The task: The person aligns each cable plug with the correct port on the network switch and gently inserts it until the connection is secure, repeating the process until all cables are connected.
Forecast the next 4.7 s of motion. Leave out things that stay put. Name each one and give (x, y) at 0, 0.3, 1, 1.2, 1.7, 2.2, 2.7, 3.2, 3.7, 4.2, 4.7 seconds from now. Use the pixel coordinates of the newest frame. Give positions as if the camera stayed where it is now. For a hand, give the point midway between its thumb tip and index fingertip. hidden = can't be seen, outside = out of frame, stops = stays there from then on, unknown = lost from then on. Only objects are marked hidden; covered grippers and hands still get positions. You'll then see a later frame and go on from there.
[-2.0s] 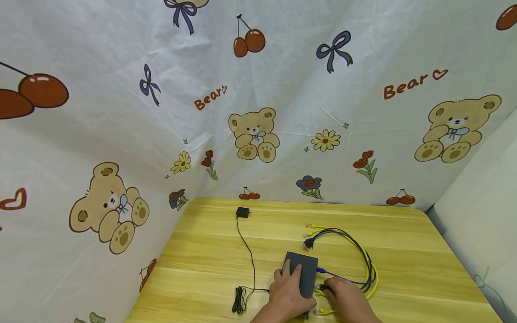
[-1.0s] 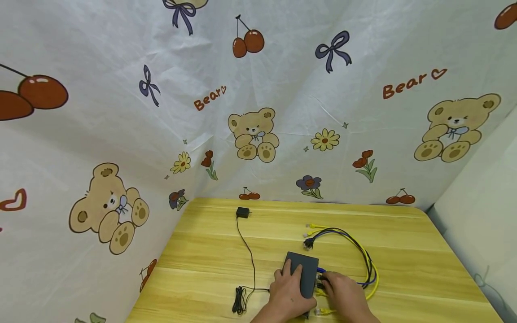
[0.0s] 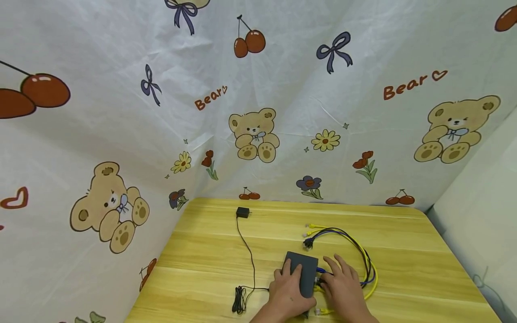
right hand: (324, 287) (325, 288) (325, 289) (326, 288) (325, 291) (324, 286) (323, 284) (320, 284) (323, 299) (325, 297) (327, 301)

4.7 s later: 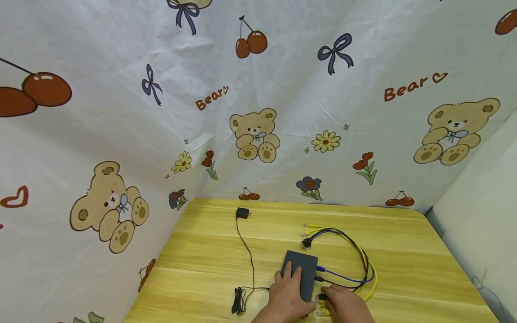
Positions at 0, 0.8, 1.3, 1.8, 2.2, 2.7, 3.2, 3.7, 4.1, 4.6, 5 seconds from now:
right hand: (327, 302) (321, 298) (324, 301) (324, 304) (319, 300) (317, 294) (320, 298) (322, 309) (322, 312) outside (325, 321)

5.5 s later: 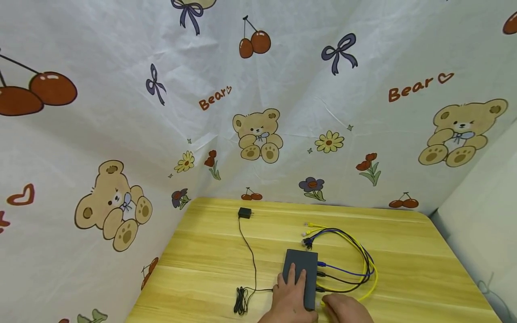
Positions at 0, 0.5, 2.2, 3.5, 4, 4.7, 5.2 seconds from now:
right hand: (327, 309) (324, 308) (326, 321) (330, 314) unknown

